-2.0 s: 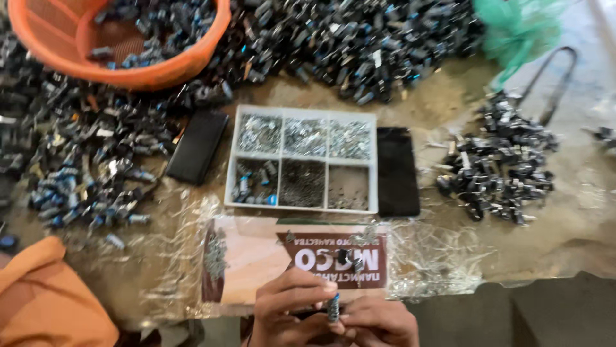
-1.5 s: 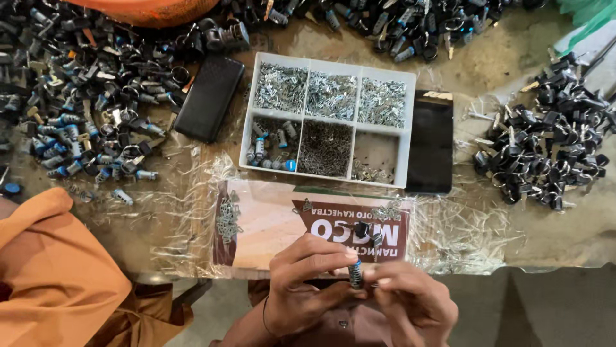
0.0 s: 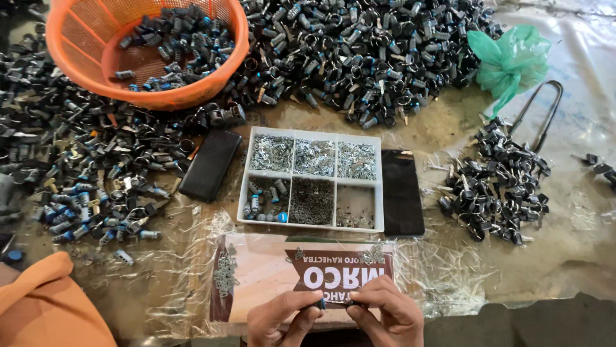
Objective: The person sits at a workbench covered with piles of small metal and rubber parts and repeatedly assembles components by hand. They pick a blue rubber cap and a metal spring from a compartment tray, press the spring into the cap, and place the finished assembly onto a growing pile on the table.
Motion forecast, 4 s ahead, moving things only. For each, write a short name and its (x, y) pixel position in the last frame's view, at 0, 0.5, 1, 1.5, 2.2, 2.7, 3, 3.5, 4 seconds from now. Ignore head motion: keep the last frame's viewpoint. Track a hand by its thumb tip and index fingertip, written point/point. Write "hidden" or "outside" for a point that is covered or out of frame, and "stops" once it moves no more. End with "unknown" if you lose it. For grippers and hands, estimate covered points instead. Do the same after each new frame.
lock cylinder with blue cap: (317, 305) (320, 310) (322, 316) (311, 322) (302, 312) (306, 314) (306, 315) (308, 314) (314, 325)
black-headed key with ring: (352, 304) (344, 303) (347, 313) (336, 318) (354, 305) (343, 307) (338, 312) (341, 315) (331, 321)
left hand: (314, 307)/(317, 295) (319, 309)/(317, 301) (320, 316)/(319, 311) (302, 333)/(306, 318) (297, 314)/(299, 306) (303, 316)/(301, 312) (304, 318)/(300, 310) (303, 315)/(302, 306) (310, 324)/(306, 320)
right hand: (349, 312)/(353, 297) (344, 304)/(344, 292) (347, 313)/(353, 302) (334, 319)/(344, 310) (352, 313)/(349, 298) (343, 313)/(339, 299) (335, 321)/(338, 307) (341, 319)/(346, 307) (333, 331)/(336, 317)

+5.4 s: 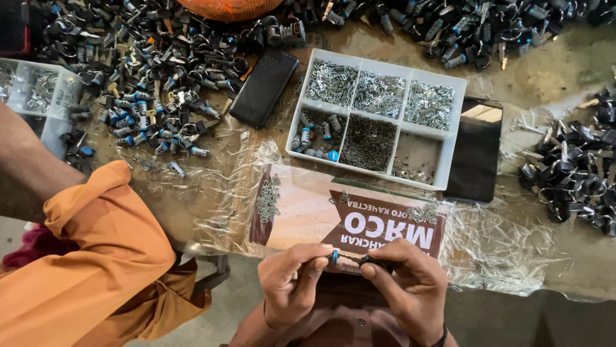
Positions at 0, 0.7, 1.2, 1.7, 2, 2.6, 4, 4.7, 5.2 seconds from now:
lock cylinder with blue cap: (331, 257) (341, 260) (337, 250) (333, 242) (340, 249) (344, 265) (335, 248) (351, 261) (359, 279)
black-headed key with ring: (369, 261) (369, 264) (390, 266) (358, 256) (357, 265) (353, 278) (380, 260) (372, 262) (377, 280)
left hand: (324, 252)/(325, 246) (334, 256)/(335, 250) (326, 253)/(334, 238) (330, 249)/(330, 239) (326, 257)/(329, 242) (334, 274)/(336, 260) (334, 252)/(332, 238) (338, 268)/(342, 253) (360, 285)/(349, 270)
right hand: (367, 269)/(372, 256) (364, 272)/(369, 258) (384, 273)/(381, 262) (354, 260)/(360, 251) (347, 264)/(354, 255) (349, 277)/(354, 273) (373, 263)/(381, 252) (365, 269)/(370, 261) (375, 288)/(378, 274)

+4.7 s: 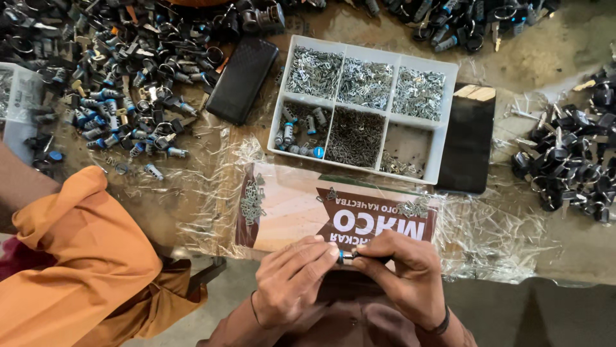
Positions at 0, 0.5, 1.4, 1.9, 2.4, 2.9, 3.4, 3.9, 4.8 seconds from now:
lock cylinder with blue cap: (342, 255) (351, 273) (347, 255) hidden hidden hidden hidden hidden hidden
black-headed key with ring: (364, 254) (369, 271) (366, 251) hidden hidden hidden hidden hidden hidden
left hand: (329, 262)/(332, 248) (352, 280)/(339, 265) (350, 264)/(346, 246) (329, 234)/(320, 219) (380, 230)/(380, 192) (451, 66)/outside (397, 37)/outside (416, 33)/outside (294, 123)/(301, 101)
right hand: (357, 261)/(361, 253) (368, 279)/(370, 265) (370, 255)/(371, 243) (522, 260)/(513, 164) outside outside (567, 142)/outside (583, 49)/(608, 39) (469, 197)/(473, 187)

